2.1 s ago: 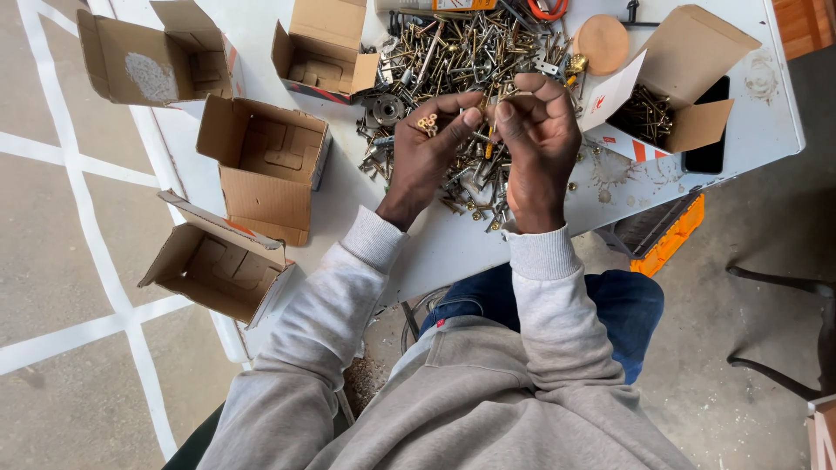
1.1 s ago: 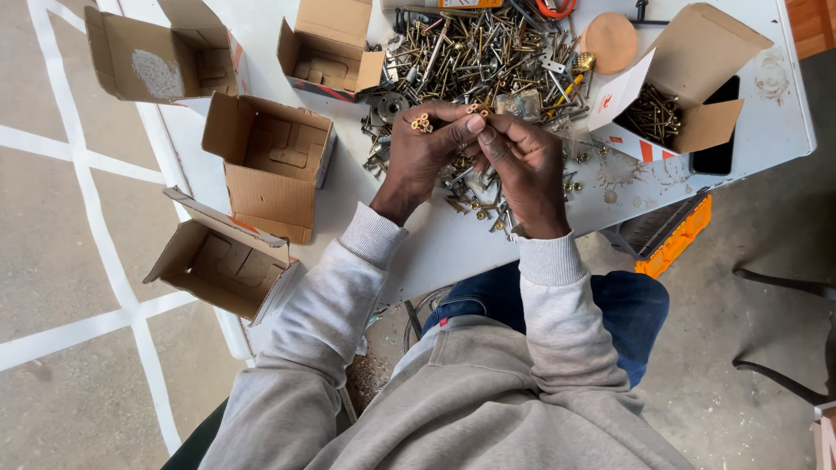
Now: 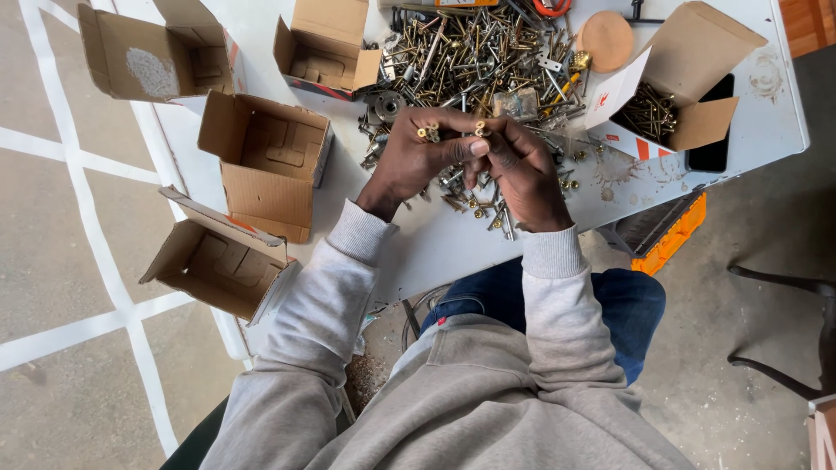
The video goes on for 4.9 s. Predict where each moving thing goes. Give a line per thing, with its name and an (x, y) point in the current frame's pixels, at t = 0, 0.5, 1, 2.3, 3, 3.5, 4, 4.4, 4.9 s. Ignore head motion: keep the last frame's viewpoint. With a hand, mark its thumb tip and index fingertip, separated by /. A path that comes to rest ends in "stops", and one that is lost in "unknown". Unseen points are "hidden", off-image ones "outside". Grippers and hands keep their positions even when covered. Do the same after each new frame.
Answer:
bunch of brass screws: (427, 132) (426, 130) (426, 122) (431, 94) (423, 106) (400, 95) (404, 99) (392, 98) (377, 96)
brass screw: (481, 128) (483, 126) (479, 109) hidden (476, 118) (552, 152) (450, 257) hidden hidden
left hand: (488, 148)/(495, 128) (487, 146)/(496, 120) (466, 115)/(472, 106) (448, 92)/(457, 103) (462, 102)/(463, 113) (418, 77)/(440, 117) (381, 65)/(413, 118) (389, 77)/(393, 118) (343, 62)/(384, 119)
right hand: (490, 140)/(470, 133) (495, 133)/(467, 131) (485, 121)/(467, 135) (498, 117)/(494, 110) (483, 128)/(483, 114) (565, 143)/(547, 148) (457, 246)/(453, 249) (447, 228)/(450, 220) (498, 125)/(502, 123)

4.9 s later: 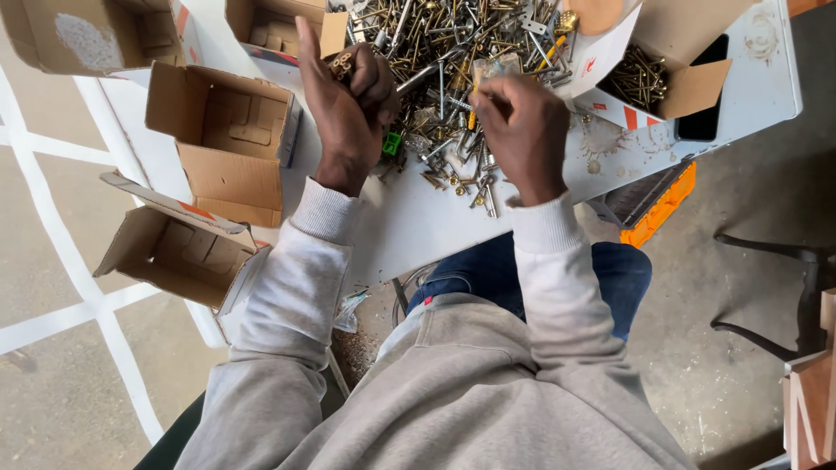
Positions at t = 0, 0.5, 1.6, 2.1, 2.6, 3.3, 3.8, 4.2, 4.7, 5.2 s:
bunch of brass screws: (342, 64) hidden (413, 114) (394, 102) (403, 98) hidden hidden (372, 76) (377, 86) hidden
brass screw: hidden hidden (468, 73) (495, 98) (471, 74) hidden hidden hidden hidden hidden
brass screw: hidden hidden hidden hidden hidden hidden (496, 125) (499, 99) (480, 128) (394, 84)
left hand: (301, 25)/(352, 90) (373, 36)/(379, 89) (471, 109)/(473, 83) (464, 108)/(463, 86) (453, 96)/(460, 74) (316, 35)/(354, 102) (350, 25)/(378, 86) (350, 27)/(383, 93) (341, 35)/(389, 102) (350, 51)/(383, 87)
right hand: (479, 94)/(484, 92) (478, 65)/(481, 77) (479, 86)/(471, 82) (500, 107)/(495, 91) (442, 105)/(433, 104) (506, 113)/(507, 124) (506, 134)/(513, 143) (503, 106)/(511, 111) (472, 125)/(476, 118) (406, 97)/(407, 97)

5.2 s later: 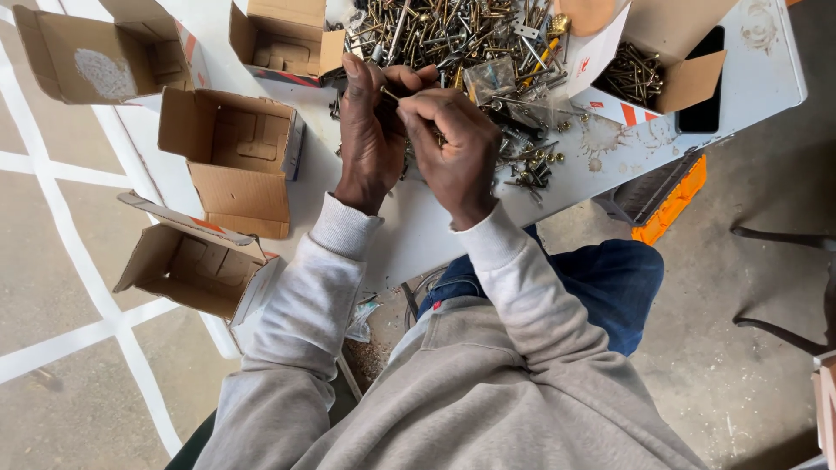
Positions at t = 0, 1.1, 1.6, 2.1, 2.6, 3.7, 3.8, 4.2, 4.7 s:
bunch of brass screws: hidden (304, 78) (318, 76) (315, 75) (400, 108) (330, 81) (329, 80) hidden hidden
bright green plastic piece: hidden (449, 128) (458, 133) (468, 138) (479, 144) stops
left hand: (347, 66)/(380, 98) (324, 39)/(334, 86) (341, 41)/(343, 87) (340, 42)/(340, 88) (462, 115)/(460, 90) (357, 47)/(355, 91) (347, 43)/(358, 90) (349, 39)/(356, 94) (350, 41)/(355, 101)
right hand: (402, 107)/(403, 107) (433, 114)/(439, 105) (464, 91)/(471, 94) (465, 90)/(479, 93) (462, 106)/(466, 99) (447, 132)/(438, 116) (442, 133)/(441, 121) (456, 102)/(445, 97) (424, 119)/(433, 118)

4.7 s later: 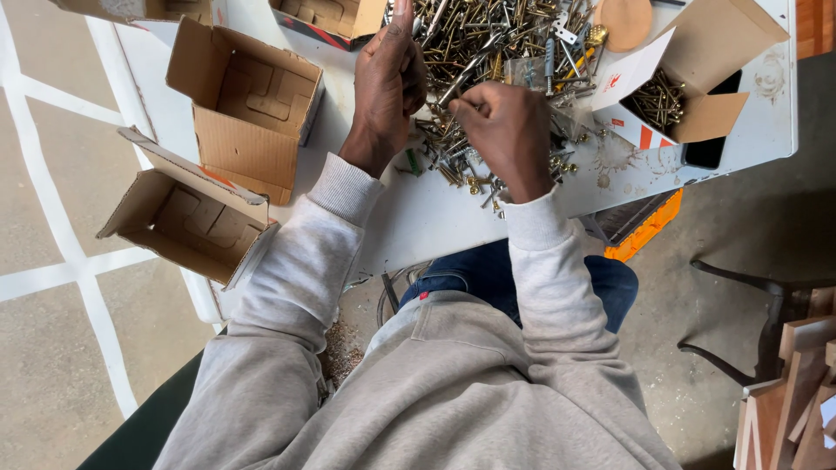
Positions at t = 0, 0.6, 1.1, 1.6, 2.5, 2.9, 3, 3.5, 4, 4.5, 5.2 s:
bunch of brass screws: hidden hidden (395, 56) (434, 97) (411, 62) hidden hidden hidden hidden hidden hidden
brass screw: hidden hidden hidden hidden hidden hidden hidden hidden (515, 116) (511, 107) (438, 108)
left hand: (405, 6)/(394, 72) (408, 6)/(393, 63) (434, 23)/(422, 83) (496, 129)/(495, 108) (450, 39)/(453, 79) (395, 12)/(417, 66) (392, 14)/(418, 65) (416, 15)/(427, 73) (431, 24)/(455, 54) (412, 18)/(412, 76) (392, 20)/(416, 83)
right hand: (452, 104)/(461, 105) (454, 124)/(459, 134) (469, 117)/(474, 118) (475, 122)/(480, 118) (442, 116)/(456, 79) (425, 166)/(440, 169) (423, 166)/(432, 173) (477, 134)/(481, 88) (522, 111)/(518, 95) (522, 108)/(525, 99) (448, 111)/(454, 93)

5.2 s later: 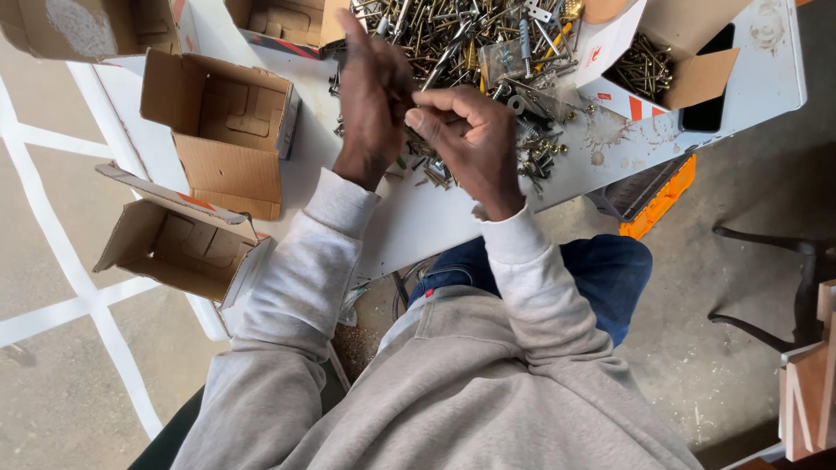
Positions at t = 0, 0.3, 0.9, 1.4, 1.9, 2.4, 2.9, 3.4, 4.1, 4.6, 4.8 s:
bunch of brass screws: hidden hidden hidden hidden hidden hidden hidden hidden (397, 76) (364, 62) (349, 68)
thick silver bolt: (435, 70) (435, 70) (429, 123) (430, 124) (430, 124) hidden hidden hidden hidden hidden hidden
left hand: (345, 26)/(382, 84) (303, 10)/(337, 70) (303, 3)/(341, 70) (315, 7)/(347, 77) (317, 6)/(350, 73) (368, 0)/(374, 71) (356, 31)/(347, 76) outside/(334, 66) (463, 90)/(453, 49) (414, 50)/(400, 60) (376, 43)/(361, 61)
right hand: (417, 109)/(423, 90) (459, 55)/(462, 40) (440, 90)/(452, 86) (455, 42)/(450, 15) (453, 73)/(459, 68) (474, 75)/(445, 46) (424, 82)/(428, 86) (424, 69)/(423, 66) (495, 75)/(491, 64) (491, 72)/(490, 62) (476, 87)/(478, 94)

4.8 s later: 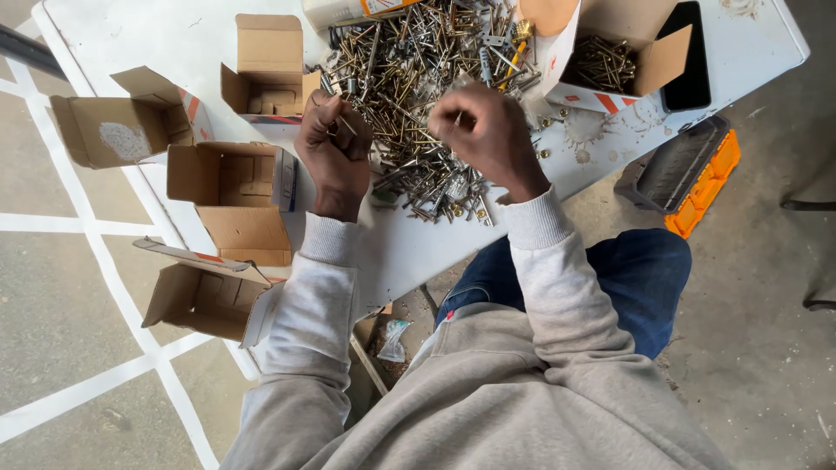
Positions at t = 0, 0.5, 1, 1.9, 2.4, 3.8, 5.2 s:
bunch of brass screws: (321, 127) (341, 128) (362, 129) hidden hidden (329, 108) (336, 111)
brass screw: hidden hidden hidden (408, 130) (453, 111) (477, 127) hidden
left hand: (339, 102)/(332, 119) (298, 83)/(342, 124) (406, 120)/(382, 119) (276, 82)/(314, 116) (288, 80)/(325, 115) (291, 84)/(347, 112) (373, 90)/(354, 116)
right hand: (431, 119)/(438, 123) (438, 117)/(436, 115) (397, 127)/(389, 122) (413, 132)/(423, 130) (458, 119)/(459, 115) (472, 132)/(470, 125) (430, 118)/(436, 121)

